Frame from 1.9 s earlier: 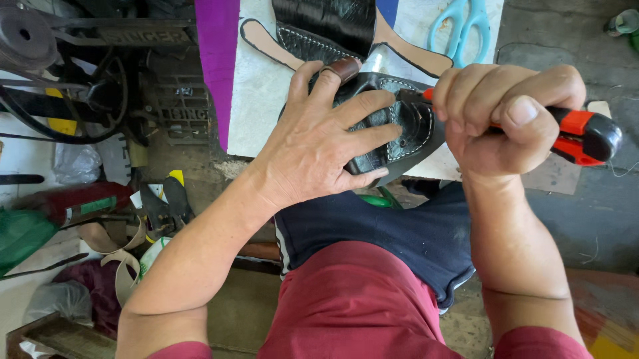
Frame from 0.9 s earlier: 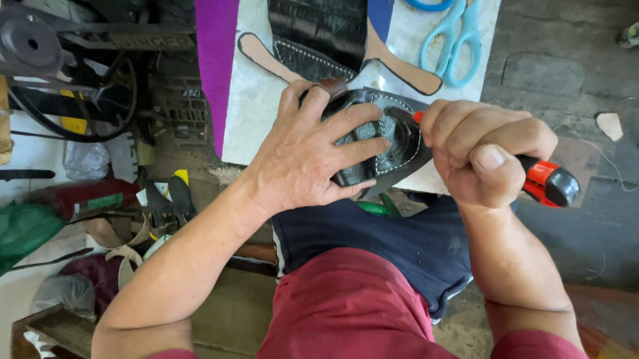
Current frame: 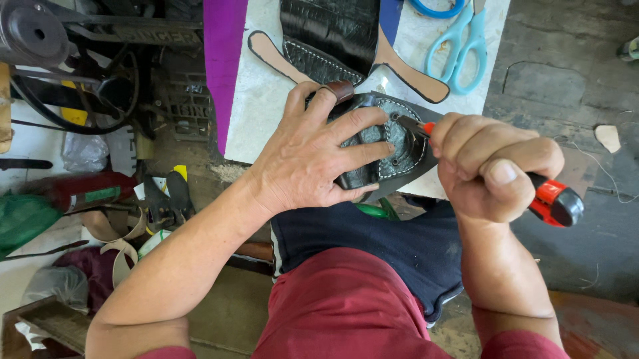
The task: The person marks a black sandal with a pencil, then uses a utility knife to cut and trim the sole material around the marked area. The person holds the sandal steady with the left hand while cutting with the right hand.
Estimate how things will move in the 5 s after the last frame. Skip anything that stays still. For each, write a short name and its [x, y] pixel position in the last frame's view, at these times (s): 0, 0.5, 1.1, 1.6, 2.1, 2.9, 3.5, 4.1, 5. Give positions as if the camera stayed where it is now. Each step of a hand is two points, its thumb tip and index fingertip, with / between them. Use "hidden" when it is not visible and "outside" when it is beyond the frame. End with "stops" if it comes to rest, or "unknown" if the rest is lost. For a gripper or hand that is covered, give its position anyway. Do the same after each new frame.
red and black utility knife: [531, 187] [537, 193] [531, 204] [536, 217] [520, 228] [482, 256] [460, 255] [459, 270] [497, 301]
black stitched leather sandal with tan straps: [365, 140] [365, 139] [367, 139] [368, 141] [368, 143] [364, 148] [371, 152] [370, 159] [369, 160]
left hand: [376, 187]/[393, 145] [376, 188]/[393, 144] [379, 189]/[394, 147] [380, 187]/[394, 147] [384, 188]/[393, 149] [398, 189]/[395, 150] [406, 192]/[396, 154] [401, 184]/[390, 163] [399, 186]/[389, 159]
right hand: [496, 160]/[501, 170] [498, 166]/[501, 178] [501, 175]/[504, 186] [507, 177]/[512, 193] [505, 183]/[501, 198] [482, 208]/[475, 225] [475, 212]/[461, 232] [475, 227]/[459, 240] [519, 249]/[484, 250]

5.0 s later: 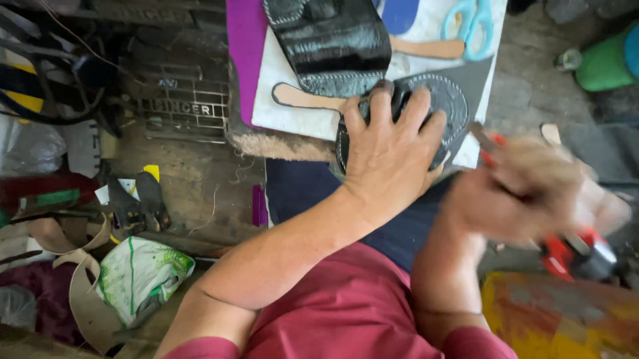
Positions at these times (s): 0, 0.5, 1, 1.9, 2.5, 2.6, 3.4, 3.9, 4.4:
red and black utility knife: [554, 229] [570, 81] [578, 76] [577, 100] [595, 99] [601, 93] [586, 93] [585, 96] [582, 116]
black stitched leather sandal with tan straps: [404, 124] [392, 103] [397, 100] [402, 100] stops
left hand: [432, 149]/[428, 119] [409, 150]/[422, 105] [409, 148]/[426, 103] [416, 146]/[431, 103] [419, 146]/[434, 105] [420, 144]/[433, 104] [419, 139]/[433, 102] [417, 138]/[433, 103] [418, 144]/[434, 102]
right hand: [575, 177]/[536, 187] [609, 45]/[583, 72] [561, 50]/[550, 70] [547, 78]/[548, 93] [575, 77]/[567, 92] [595, 72]/[575, 90] [564, 74]/[554, 91] [557, 75]/[556, 90] [552, 99]/[540, 115]

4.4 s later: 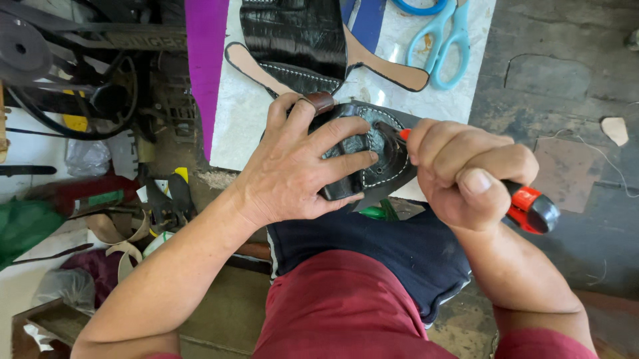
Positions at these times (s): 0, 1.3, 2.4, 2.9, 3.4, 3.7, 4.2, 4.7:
red and black utility knife: [507, 194] [510, 171] [523, 163] [504, 180] [493, 194] [493, 199] [505, 186] [512, 167]
left hand: [366, 191]/[373, 153] [360, 194]/[372, 157] [367, 196]/[375, 157] [369, 198]/[371, 162] [367, 201]/[371, 165] [368, 201]/[371, 165] [374, 206]/[373, 166] [373, 207]/[373, 167]
right hand: [469, 174]/[469, 183] [486, 150]/[485, 164] [486, 142]/[497, 155] [491, 135]/[491, 161] [491, 144]/[488, 171] [500, 144]/[494, 173] [504, 128]/[501, 158] [479, 114]/[475, 167]

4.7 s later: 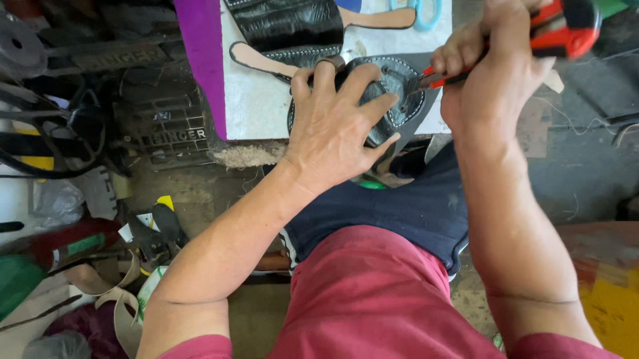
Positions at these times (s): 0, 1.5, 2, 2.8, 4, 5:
red and black utility knife: [519, 48] [520, 97] [452, 64] [436, 76] [518, 116] [530, 67]
black stitched leather sandal with tan straps: [359, 102] [371, 102] [382, 99] [389, 101] [373, 105] [372, 105]
left hand: [395, 141]/[391, 100] [404, 134]/[402, 96] [403, 139]/[406, 94] [406, 136]/[412, 97] [399, 146]/[403, 98] [398, 145]/[404, 96]
right hand: [484, 10]/[486, 62] [521, 33]/[504, 74] [491, 4]/[501, 30] outside/[494, 38] [524, 56]/[503, 95] [523, 24]/[507, 65]

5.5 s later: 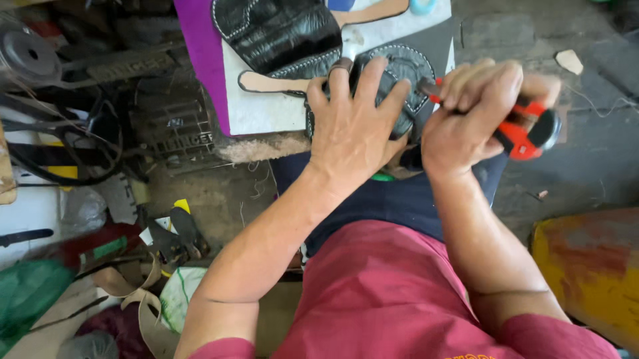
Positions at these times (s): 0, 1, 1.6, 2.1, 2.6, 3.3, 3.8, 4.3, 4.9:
red and black utility knife: [501, 120] [516, 103] [541, 40] outside [506, 66] outside outside outside [541, 1]
black stitched leather sandal with tan straps: [371, 94] [375, 92] [375, 93] [378, 85] [397, 92] [371, 72] stops
left hand: [401, 139]/[401, 86] [402, 137]/[404, 84] [405, 134]/[405, 82] [403, 123]/[408, 77] [423, 135]/[427, 97] [387, 117]/[403, 69] [399, 116]/[403, 67] [401, 114]/[402, 68] [402, 111]/[403, 67]
right hand: [510, 71]/[504, 93] [520, 44]/[501, 80] [523, 0]/[491, 59] [583, 13]/[576, 6] [452, 93]/[441, 76] outside outside outside outside/[504, 6]

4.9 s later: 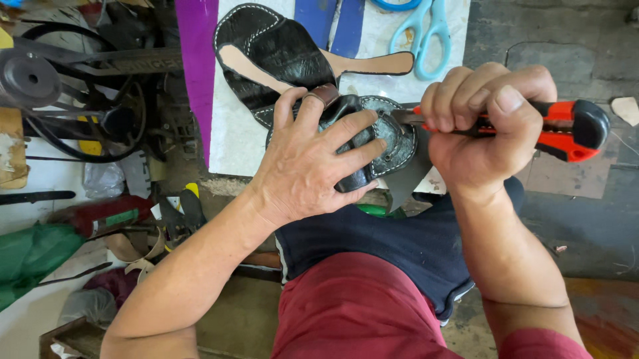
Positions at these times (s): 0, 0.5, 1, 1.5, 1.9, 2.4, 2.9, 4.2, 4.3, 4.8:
red and black utility knife: [524, 124] [526, 139] [516, 132] [516, 153] [507, 174] [511, 104] [504, 156] [498, 104] [469, 110] [513, 121]
left hand: [378, 180]/[382, 141] [380, 180]/[382, 143] [378, 178]/[379, 145] [378, 181]/[378, 145] [383, 181]/[379, 145] [381, 184]/[376, 146] [389, 184]/[379, 146] [382, 194]/[379, 147] [377, 191]/[381, 149] [383, 192]/[381, 149]
right hand: [498, 93]/[488, 114] [506, 98]/[497, 121] [486, 82]/[486, 105] [490, 107]/[485, 127] [501, 127]/[487, 147] [486, 60]/[468, 106] [514, 103]/[504, 91] [489, 63]/[498, 104] [485, 60]/[499, 94] [473, 81]/[486, 116]

